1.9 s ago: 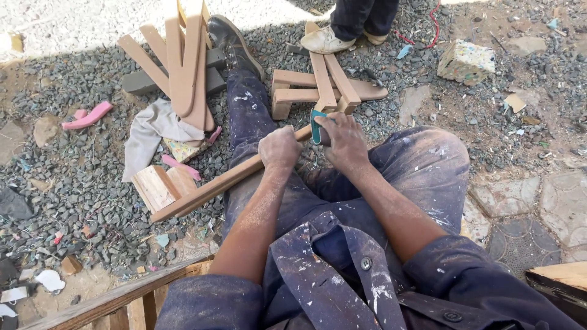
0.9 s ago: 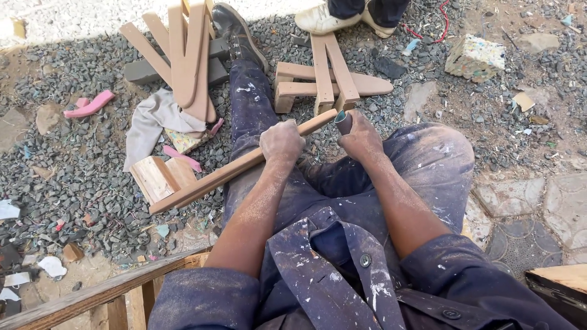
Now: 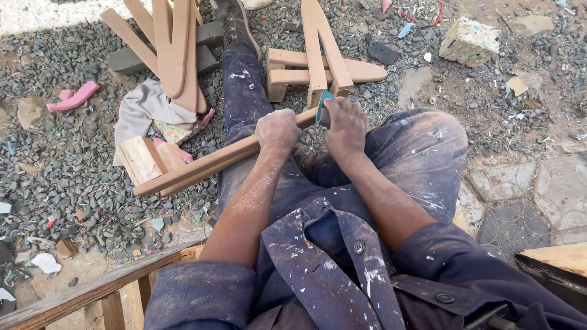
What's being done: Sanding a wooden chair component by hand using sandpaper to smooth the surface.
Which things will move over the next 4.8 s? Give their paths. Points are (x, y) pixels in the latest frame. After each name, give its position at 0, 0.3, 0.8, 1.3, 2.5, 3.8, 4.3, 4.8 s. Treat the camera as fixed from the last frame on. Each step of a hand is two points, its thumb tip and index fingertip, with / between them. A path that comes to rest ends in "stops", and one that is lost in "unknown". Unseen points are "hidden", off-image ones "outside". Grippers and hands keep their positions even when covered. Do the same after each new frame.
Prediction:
teal-backed sandpaper: (325, 109) (328, 109) (315, 117) (316, 112) (310, 113) (333, 109) (303, 113) (308, 108)
left hand: (288, 128)/(289, 128) (290, 132)/(291, 132) (295, 136)/(293, 137) (292, 133)/(290, 134) (288, 128)/(286, 124) (285, 124)/(284, 121) (288, 126)/(286, 124) (264, 139)/(265, 132)
right hand: (336, 129)/(325, 103) (340, 120)/(326, 111) (335, 121)/(319, 122) (330, 125)/(316, 113) (320, 126)/(309, 104) (320, 120)/(330, 103) (310, 131)/(300, 109) (314, 127)/(306, 106)

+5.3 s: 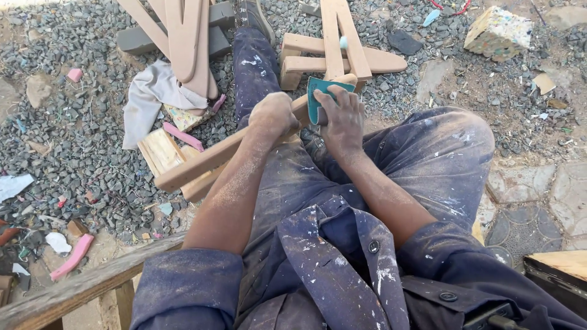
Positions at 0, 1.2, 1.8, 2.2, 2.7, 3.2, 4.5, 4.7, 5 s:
teal-backed sandpaper: (322, 99) (320, 102) (336, 96) (330, 103) (344, 89) (343, 86) (350, 97) (316, 114) (328, 97)
right hand: (328, 119)/(315, 95) (324, 116)/(314, 91) (334, 110)/(337, 78) (326, 117)/(329, 90) (345, 103)/(348, 73) (346, 101)/(340, 76) (363, 101)/(348, 107) (334, 115)/(316, 117) (348, 111)/(328, 95)

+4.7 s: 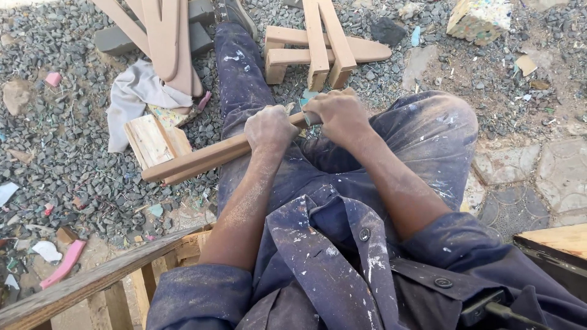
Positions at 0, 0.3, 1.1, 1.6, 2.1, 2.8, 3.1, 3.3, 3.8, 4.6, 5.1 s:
teal-backed sandpaper: (311, 114) (322, 95) (306, 107) (334, 80) (330, 116) (313, 95) (343, 77) (315, 94) (348, 92) (321, 88) (339, 99)
left hand: (284, 123)/(282, 123) (289, 120)/(282, 124) (290, 124)/(279, 122) (290, 122)/(276, 124) (301, 114)/(286, 113) (297, 109)/(284, 112) (303, 116)/(290, 117) (300, 113)/(289, 116) (298, 111)/(283, 113) (302, 112)/(285, 114) (301, 118)/(291, 117)
right hand: (329, 113)/(311, 116) (343, 109)/(322, 93) (314, 125)/(298, 97) (338, 97)/(334, 67) (320, 114)/(335, 103) (319, 107)/(309, 84) (341, 93)/(342, 67) (312, 104)/(303, 82) (330, 90)/(348, 73) (328, 103)/(315, 80) (352, 99)/(334, 97)

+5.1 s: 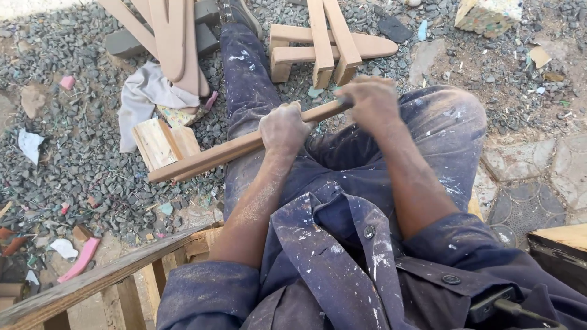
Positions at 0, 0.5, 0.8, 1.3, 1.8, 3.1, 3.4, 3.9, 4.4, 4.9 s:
teal-backed sandpaper: (345, 98) (336, 102) (347, 85) (322, 100) (351, 80) (327, 118) (338, 108) (328, 124) (345, 79) (316, 101)
right hand: (358, 99)/(340, 96) (354, 105)/(336, 105) (361, 99)/(346, 81) (329, 121)/(310, 90) (345, 96)/(353, 64) (316, 114)/(327, 106) (325, 103)/(340, 94) (318, 113)/(331, 105) (343, 102)/(346, 71) (321, 119)/(314, 96)

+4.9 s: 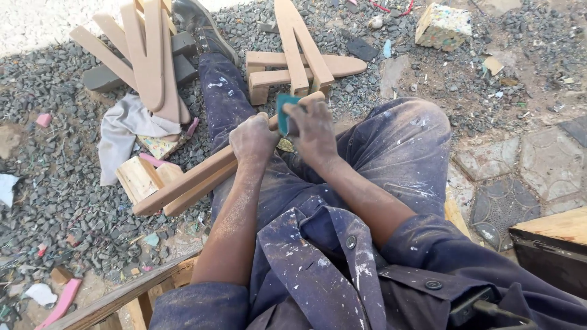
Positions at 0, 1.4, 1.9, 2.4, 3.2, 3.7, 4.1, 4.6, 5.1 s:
teal-backed sandpaper: (288, 114) (307, 120) (311, 121) (302, 130) (287, 133) (330, 102) (313, 100) (313, 96) (323, 93)
left hand: (276, 129)/(266, 131) (279, 137)/(270, 136) (274, 141)/(269, 139) (273, 144)/(270, 142) (272, 141)/(266, 141) (278, 129)/(264, 139) (277, 130)/(262, 142) (271, 134)/(260, 141) (271, 134)/(260, 138)
right hand: (295, 131)/(285, 109) (320, 119)/(306, 127) (324, 120)/(311, 128) (319, 129)/(308, 137) (308, 133)/(291, 137) (326, 113)/(325, 90) (318, 118)/(305, 94) (312, 118)/(301, 91) (318, 112)/(312, 85)

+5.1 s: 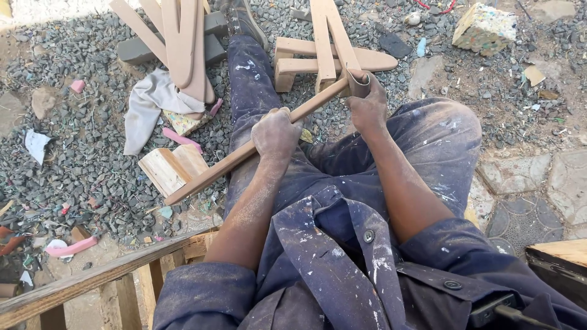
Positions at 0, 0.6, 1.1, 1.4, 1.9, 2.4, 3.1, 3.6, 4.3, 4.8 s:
V-shaped wooden chair component with block: (246, 151) (247, 148) (248, 142) (249, 143) (252, 143) (253, 146) (252, 148) (258, 146) (253, 155) (254, 154)
teal-backed sandpaper: (357, 84) (351, 99) (359, 94) (361, 94) (357, 89) (347, 112) (344, 86) (358, 100) (324, 105) (350, 96)
left hand: (298, 122)/(286, 125) (301, 119)/(288, 124) (302, 118)/(289, 121) (301, 119)/(290, 122) (308, 119)/(294, 122) (308, 122)/(296, 125) (307, 120)/(295, 124) (311, 120)/(299, 124) (306, 123)/(296, 126) (310, 128)/(300, 125)
right hand: (348, 103)/(346, 75) (347, 105)/(354, 90) (347, 97)/(364, 80) (350, 94)/(372, 82) (354, 98)/(355, 73) (342, 115)/(353, 98) (344, 100)/(341, 73) (346, 101)/(361, 87) (330, 123)/(314, 118) (363, 102)/(355, 102)

